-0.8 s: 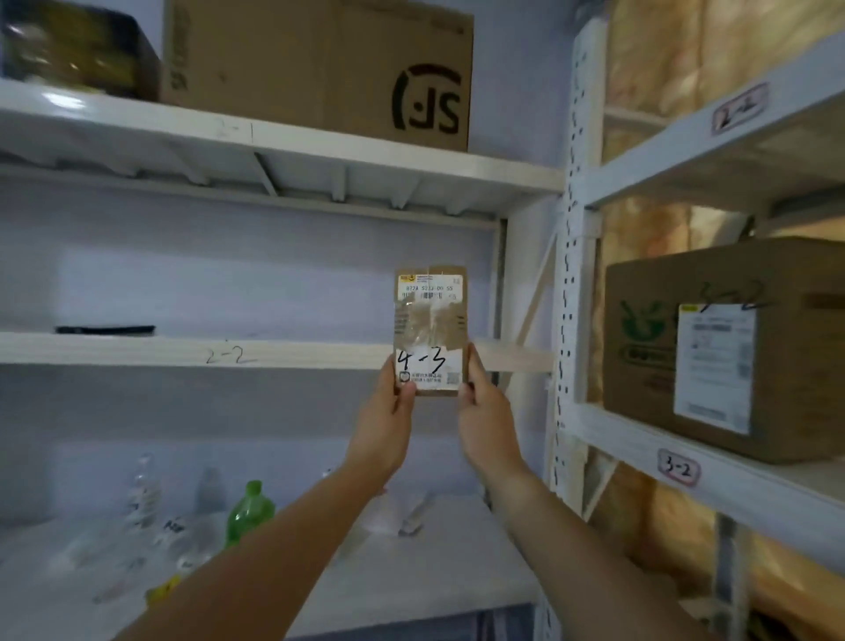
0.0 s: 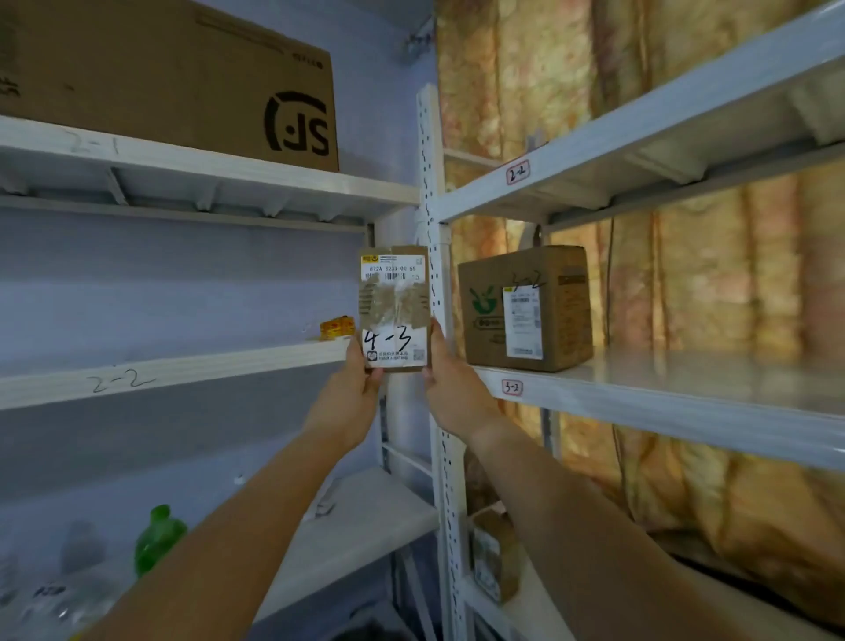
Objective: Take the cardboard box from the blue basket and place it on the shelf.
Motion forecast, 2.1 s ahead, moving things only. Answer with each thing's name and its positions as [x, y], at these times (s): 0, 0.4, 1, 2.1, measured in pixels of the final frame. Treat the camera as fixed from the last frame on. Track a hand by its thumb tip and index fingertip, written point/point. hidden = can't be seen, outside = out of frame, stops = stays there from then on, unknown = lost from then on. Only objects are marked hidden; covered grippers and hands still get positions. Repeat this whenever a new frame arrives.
small cardboard box with white labels marked 4-3: [395, 308] [510, 345] outside outside
left hand: [378, 364]/[364, 322] [497, 427]/[490, 377] outside outside
right hand: [429, 371]/[432, 311] [573, 442]/[579, 348] outside outside

